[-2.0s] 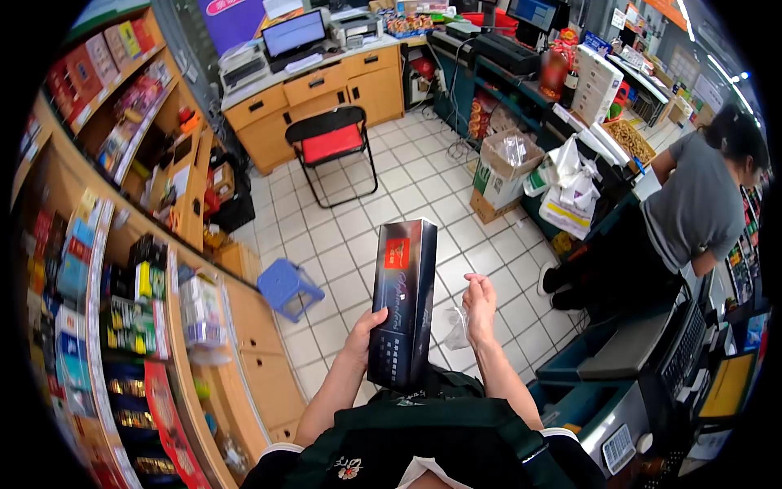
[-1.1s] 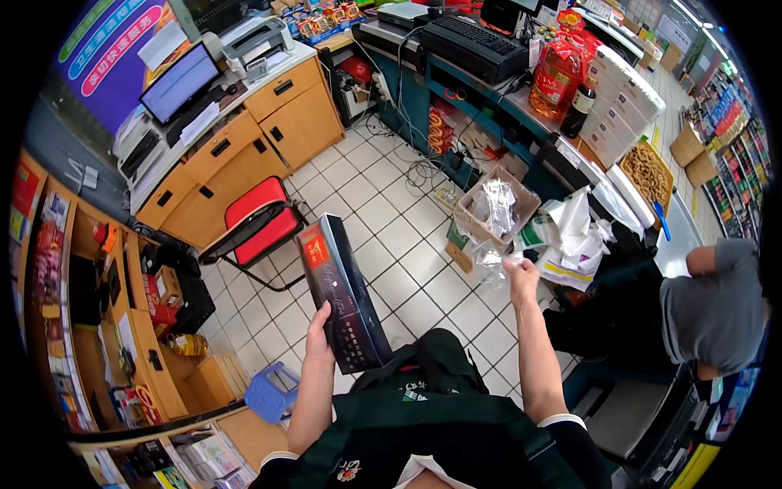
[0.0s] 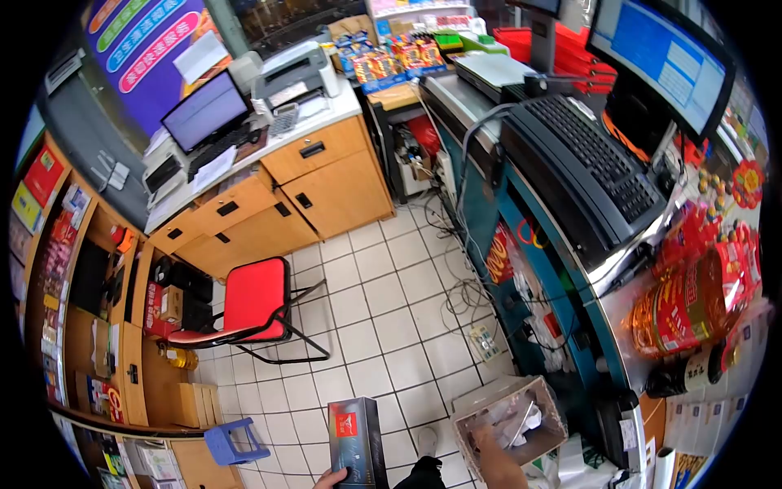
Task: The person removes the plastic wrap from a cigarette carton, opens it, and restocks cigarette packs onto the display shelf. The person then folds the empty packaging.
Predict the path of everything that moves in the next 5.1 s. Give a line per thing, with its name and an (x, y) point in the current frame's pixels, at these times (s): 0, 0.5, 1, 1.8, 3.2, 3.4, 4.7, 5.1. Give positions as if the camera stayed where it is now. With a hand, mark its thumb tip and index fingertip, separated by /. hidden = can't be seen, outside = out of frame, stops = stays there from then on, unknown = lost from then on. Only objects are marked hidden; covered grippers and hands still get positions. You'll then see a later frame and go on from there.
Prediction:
dark cigarette carton with red logo: (357, 445) (282, 486) outside hidden hidden hidden hidden hidden
left hand: (338, 468)/(349, 464) outside/(282, 488) outside unknown
right hand: (470, 427)/(474, 428) (438, 444)/(449, 440) outside unknown

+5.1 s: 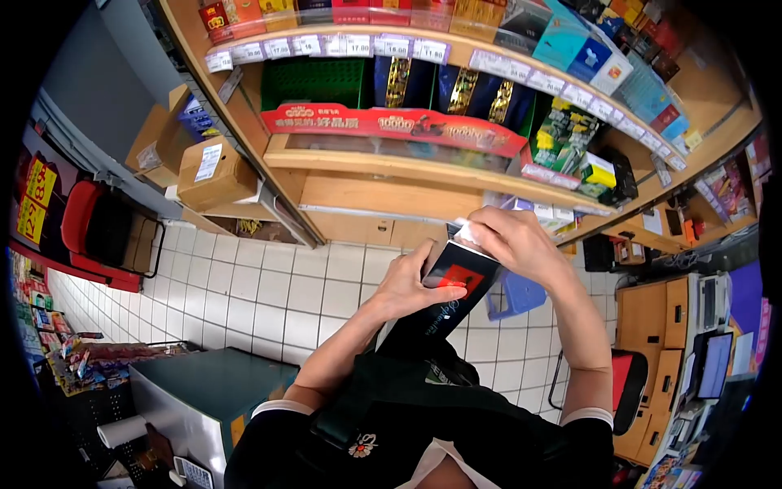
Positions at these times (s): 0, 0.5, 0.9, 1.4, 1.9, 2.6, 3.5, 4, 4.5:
dark cigarette carton with red logo: (450, 287) (472, 196) (470, 175) (423, 184) (376, 207) (385, 200) (387, 182) (373, 198) (384, 208)
left hand: (462, 293)/(435, 268) (479, 220)/(444, 197) (485, 183)/(449, 173) (388, 145)/(395, 149) (340, 169)/(354, 170) (333, 195)/(367, 190) (343, 180)/(351, 183) (337, 185)/(352, 174) (388, 198)/(364, 180)
right hand: (477, 233)/(477, 225) (500, 163)/(496, 150) (496, 150)/(508, 142) (453, 191)/(433, 201) (413, 192)/(402, 210) (418, 204)/(417, 173) (447, 216)/(456, 181) (449, 255)/(447, 215) (424, 226)/(414, 183)

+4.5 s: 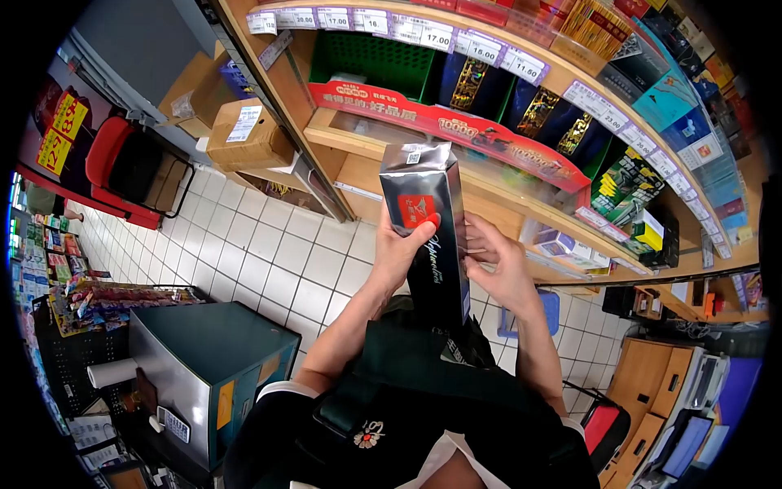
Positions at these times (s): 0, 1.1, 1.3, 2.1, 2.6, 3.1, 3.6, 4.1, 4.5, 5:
dark cigarette carton with red logo: (428, 232) (429, 237) (432, 238) (444, 244) (448, 243) (448, 245) (445, 248) (435, 241) (420, 239) (490, 193)
left hand: (435, 223)/(412, 192) (439, 228)/(419, 197) (443, 231)/(422, 197) (457, 239)/(438, 202) (460, 238)/(442, 201) (463, 243)/(439, 195) (459, 246)/(431, 202) (446, 233)/(426, 206) (413, 214)/(402, 202) (445, 218)/(426, 174)
right hand: (466, 264)/(468, 213) (461, 263)/(466, 221) (467, 261)/(470, 221) (472, 258)/(473, 225) (479, 262)/(486, 215) (477, 256)/(484, 214) (478, 257)/(483, 218) (466, 273)/(463, 251) (460, 287)/(455, 287) (530, 201)/(530, 203)

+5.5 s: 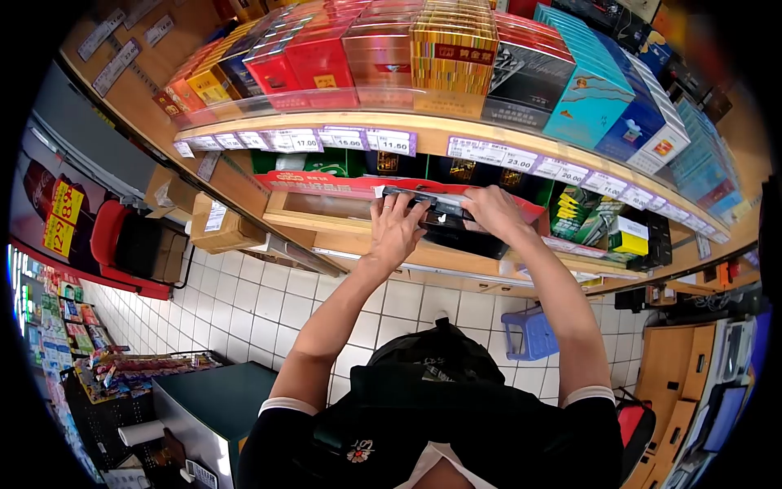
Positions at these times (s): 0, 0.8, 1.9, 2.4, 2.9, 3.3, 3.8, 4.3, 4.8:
dark cigarette carton with red logo: (442, 218) (439, 208) (425, 213) (403, 202) (495, 224) stops
small stack of dark cigarette packs: hidden hidden hidden (482, 195) (464, 212) (714, 124) (710, 140) (683, 160) (683, 160)
small stack of dark cigarette packs: hidden hidden hidden (473, 233) (452, 254) (476, 268) (530, 277) (603, 266) hidden
left hand: (420, 231)/(427, 202) (422, 230)/(429, 227) (422, 245)/(422, 200) (425, 243)/(421, 185) (467, 225)/(456, 196) (708, 208)/(702, 71) (709, 146)/(705, 107) (712, 192)/(709, 113) unknown
right hand: (471, 210)/(475, 203) (480, 213)/(482, 197) (460, 223)/(462, 204) (490, 227)/(501, 207) (473, 251)/(474, 230) (497, 264)/(495, 245) (548, 276)/(548, 256) (624, 281)/(629, 253) (743, 256)/(736, 211)

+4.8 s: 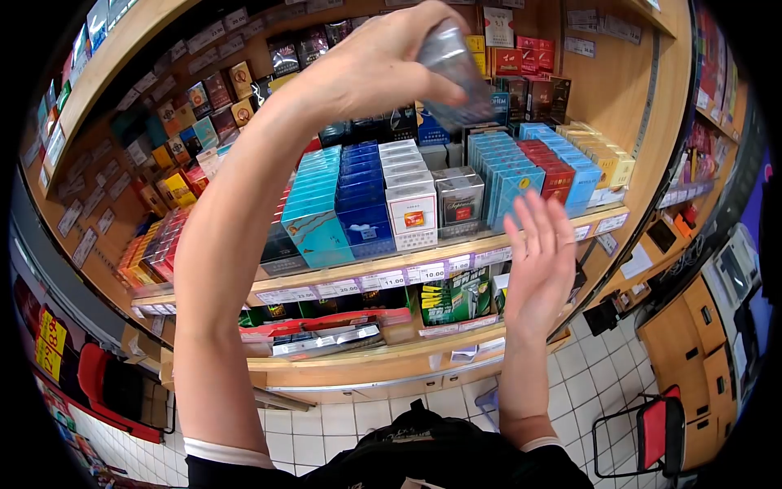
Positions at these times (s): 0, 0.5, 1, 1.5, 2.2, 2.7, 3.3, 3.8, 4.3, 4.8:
dark cigarette carton with red logo: (325, 340) (325, 340) (325, 340) (308, 340) (318, 341) (288, 330) (285, 339) stops
small stack of dark cigarette packs: (455, 73) (452, 168) hidden hidden hidden hidden hidden hidden hidden (459, 177)
small stack of dark cigarette packs: hidden hidden hidden hidden hidden (325, 319) (336, 315) (357, 332) (369, 353) (437, 310)
small stack of dark cigarette packs: hidden hidden hidden hidden (304, 345) (282, 327) (307, 379) (345, 365) (364, 383) (361, 396)
small stack of dark cigarette packs: hidden hidden hidden hidden hidden hidden (303, 403) (334, 395) (341, 402) (332, 412)
left hand: (459, 103)/(466, 49) (461, 168)/(460, 154) (404, 228)/(397, 172) (294, 349)/(293, 346) (306, 361)/(299, 330) (287, 340)/(276, 319) (303, 392)/(292, 372) (329, 374)/(344, 351) (348, 389)/(359, 370) (342, 402)/(360, 379)
right hand: (573, 244)/(552, 201) (525, 270)/(519, 261) (421, 320)/(414, 315) (348, 335)/(335, 328) (365, 326)/(364, 321) (336, 327)/(333, 303) (348, 323)/(351, 302) (366, 348)/(375, 331) (385, 367)/(385, 335) (427, 336)/(427, 253)

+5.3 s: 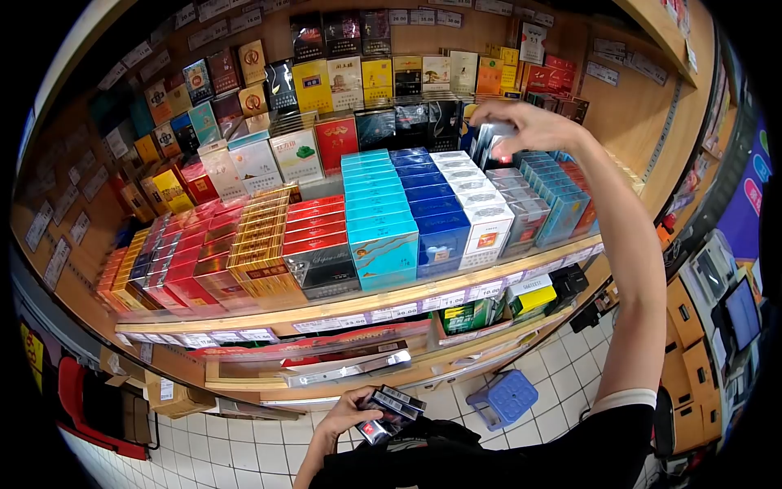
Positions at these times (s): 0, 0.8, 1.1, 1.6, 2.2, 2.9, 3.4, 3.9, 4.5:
small stack of dark cigarette packs: (494, 143) (507, 181) stops
small stack of dark cigarette packs: (397, 403) (420, 395) (412, 333) (428, 358) (495, 119) (489, 136) (490, 135) (492, 160) (492, 160)
small stack of dark cigarette packs: (378, 428) (399, 424) (411, 392) (421, 411) (436, 420) (442, 417) (441, 416) (439, 418) (408, 401)
dark cigarette pack with red logo: hidden hidden hidden hidden hidden hidden hidden (475, 122) (481, 340)
left hand: (382, 414)/(387, 394) (399, 412)/(393, 380) (391, 346)/(392, 327) (420, 357)/(439, 348) (452, 392)/(461, 374) (453, 390)/(460, 375) (453, 390)/(461, 376) (451, 391)/(457, 378) (371, 375)/(412, 337)
right hand: (494, 160)/(475, 122) (460, 395)/(435, 356) (460, 380)/(462, 298) (478, 393)/(453, 384) (505, 128)/(490, 92) (493, 142)/(474, 125) (481, 141)/(473, 125) (479, 118)/(470, 102) (513, 366)/(506, 352)

